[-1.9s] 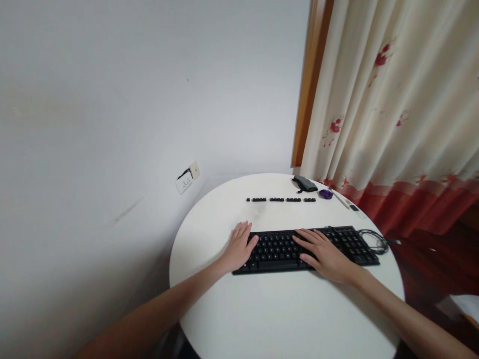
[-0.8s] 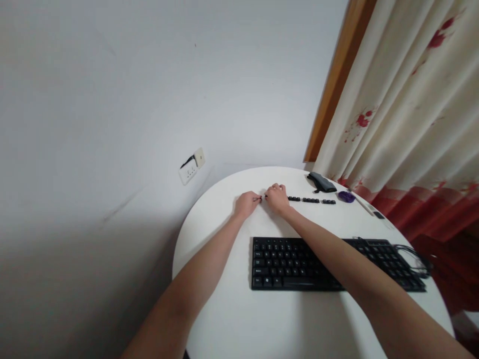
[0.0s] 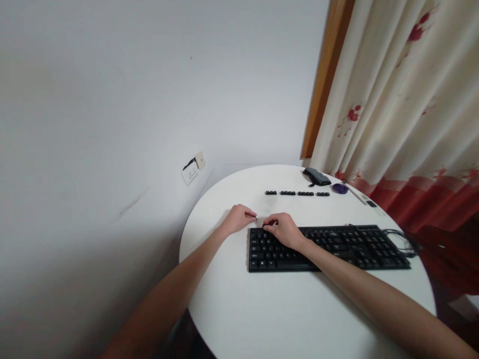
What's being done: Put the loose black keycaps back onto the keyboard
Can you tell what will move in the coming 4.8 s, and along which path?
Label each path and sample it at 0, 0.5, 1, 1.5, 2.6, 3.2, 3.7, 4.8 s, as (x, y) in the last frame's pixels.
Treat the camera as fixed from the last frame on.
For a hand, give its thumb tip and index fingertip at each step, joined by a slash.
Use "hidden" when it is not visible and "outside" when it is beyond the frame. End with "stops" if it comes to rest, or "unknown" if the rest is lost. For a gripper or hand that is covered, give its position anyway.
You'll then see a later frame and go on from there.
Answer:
black keycap: (256, 216) (255, 224) (255, 229) (254, 231) (253, 231) hidden hidden (253, 229)
left hand: (255, 218)/(257, 216) (254, 228)/(256, 225) (255, 231)/(258, 229) (256, 231)/(259, 230) (240, 228)/(258, 231) (259, 226)/(265, 225) (259, 225)/(263, 223) (266, 196)/(268, 188)
right hand: (265, 227)/(263, 226) (266, 228)/(263, 228) (266, 227)/(263, 227) (266, 229)/(265, 232) (268, 229)/(267, 236) (275, 230)/(265, 232) (275, 230)/(264, 232) (277, 201)/(274, 201)

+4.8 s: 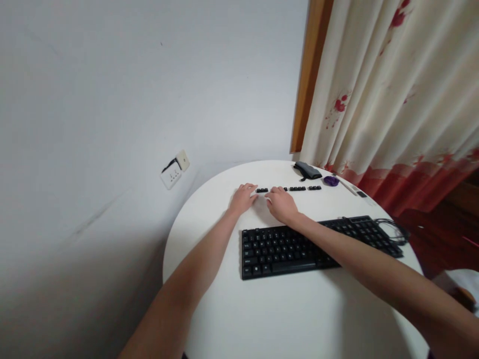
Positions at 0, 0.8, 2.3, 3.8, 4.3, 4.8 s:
black keycap: (258, 190) (254, 195) (265, 225) stops
black keycap: (262, 190) (258, 194) (271, 223) (269, 227) stops
left hand: (257, 195)/(259, 186) (255, 195)/(257, 195) (267, 230)/(268, 227) (267, 230)/(265, 230) (268, 229)/(266, 231) (271, 230)/(266, 230)
right hand: (269, 201)/(266, 200) (260, 196)/(260, 196) (271, 226)/(270, 226) (272, 231)/(270, 234) (272, 232)/(273, 237) (273, 231)/(273, 237)

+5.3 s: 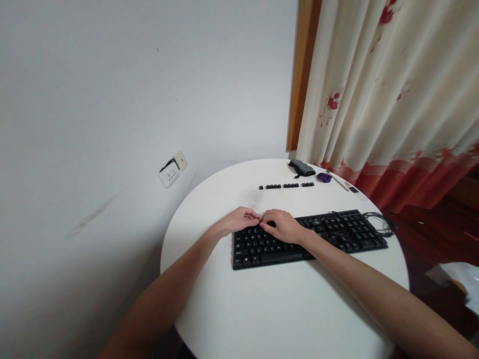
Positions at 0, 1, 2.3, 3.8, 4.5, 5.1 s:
black keycap: (261, 187) (261, 187) (257, 191) (270, 205) (268, 221) (268, 222)
black keycap: (268, 186) (268, 186) (268, 186) (274, 218) stops
left hand: (261, 222)/(261, 222) (260, 224)/(260, 221) (259, 193)/(261, 192) (268, 205)/(267, 205) (268, 223)/(269, 223) (269, 224)/(270, 225)
right hand: (263, 225)/(262, 229) (271, 224)/(260, 226) (273, 186)/(272, 183) (275, 221)/(271, 220) (275, 222)/(272, 222) (277, 222)/(274, 224)

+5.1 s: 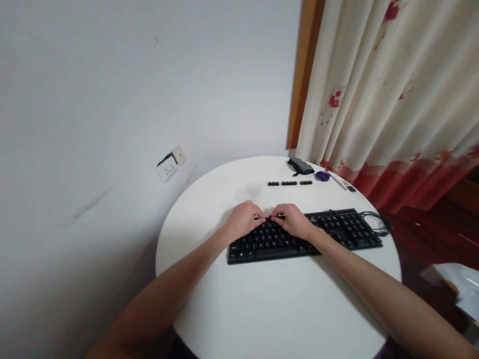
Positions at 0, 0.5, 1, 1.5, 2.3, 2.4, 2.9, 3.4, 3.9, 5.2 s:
black keyboard: (305, 236) (305, 236) (305, 236) (305, 236) (305, 236) (303, 237) (293, 234) stops
black keycap: (264, 218) (264, 218) (263, 219) (263, 220) hidden hidden hidden hidden (251, 216) hidden
black keycap: (271, 216) (271, 217) (271, 217) (272, 218) (276, 215) hidden hidden hidden (260, 216) hidden
black keycap: (269, 183) (269, 183) (269, 183) (269, 183) (269, 183) (269, 183) (269, 183) (269, 183) (269, 183) (263, 197)
black keycap: (273, 183) (273, 183) (273, 183) (273, 183) (273, 183) (273, 183) (273, 183) (273, 183) (273, 183) (274, 204)
left hand: (266, 220)/(266, 221) (264, 218)/(263, 218) (264, 220)/(265, 222) (265, 221)/(265, 225) (274, 247)/(277, 213) (274, 256)/(278, 215) (259, 256)/(270, 215) (267, 225)/(274, 219) (240, 208)/(241, 206) (264, 201)/(265, 199)
right hand: (273, 219)/(271, 220) (272, 218)/(272, 220) (273, 219)/(272, 221) (276, 220)/(273, 223) (279, 215)/(276, 218) (280, 214)/(278, 218) (277, 219)/(273, 220) (274, 219)/(270, 221) (274, 219)/(271, 220) (274, 208)/(272, 204)

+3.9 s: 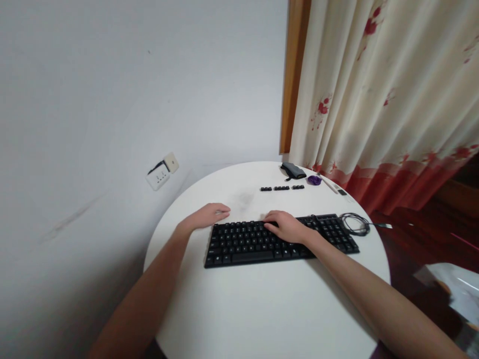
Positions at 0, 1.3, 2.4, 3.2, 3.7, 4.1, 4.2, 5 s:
black keycap: (262, 189) (254, 204) (259, 221) stops
black keycap: (266, 189) (267, 210) (264, 220) stops
left hand: (232, 215)/(234, 213) (257, 208)/(258, 206) (260, 222)/(265, 222) (260, 222)/(264, 221) (259, 223)/(260, 225) (247, 225)/(263, 225) (248, 225)/(263, 226) (253, 222)/(263, 224)
right hand: (266, 226)/(263, 227) (266, 215)/(264, 211) (265, 220)/(261, 222) (264, 221)/(263, 223) (266, 223)/(264, 224) (265, 223)/(264, 225) (264, 224)/(265, 226) (274, 220)/(266, 223)

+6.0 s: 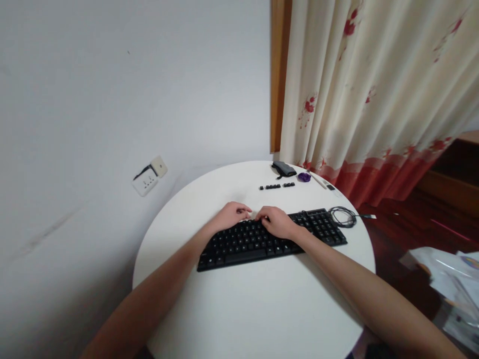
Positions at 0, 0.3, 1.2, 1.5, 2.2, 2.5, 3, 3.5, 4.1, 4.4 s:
black keycap: (261, 187) (261, 187) (266, 198) (262, 216) stops
black keycap: (267, 187) (267, 187) (273, 198) (265, 214) (266, 214) stops
left hand: (248, 212)/(253, 212) (253, 196)/(253, 188) (267, 201)/(268, 198) (266, 220)/(266, 216) (264, 218)/(266, 218) (262, 218)/(265, 216) (264, 220)/(266, 217) (262, 220)/(265, 218) (256, 221)/(266, 221) (253, 224)/(266, 222)
right hand: (265, 219)/(256, 221) (265, 219)/(256, 221) (275, 201)/(273, 200) (265, 216)/(265, 215) (265, 219)/(264, 219) (265, 219)/(263, 218) (268, 217)/(267, 219) stops

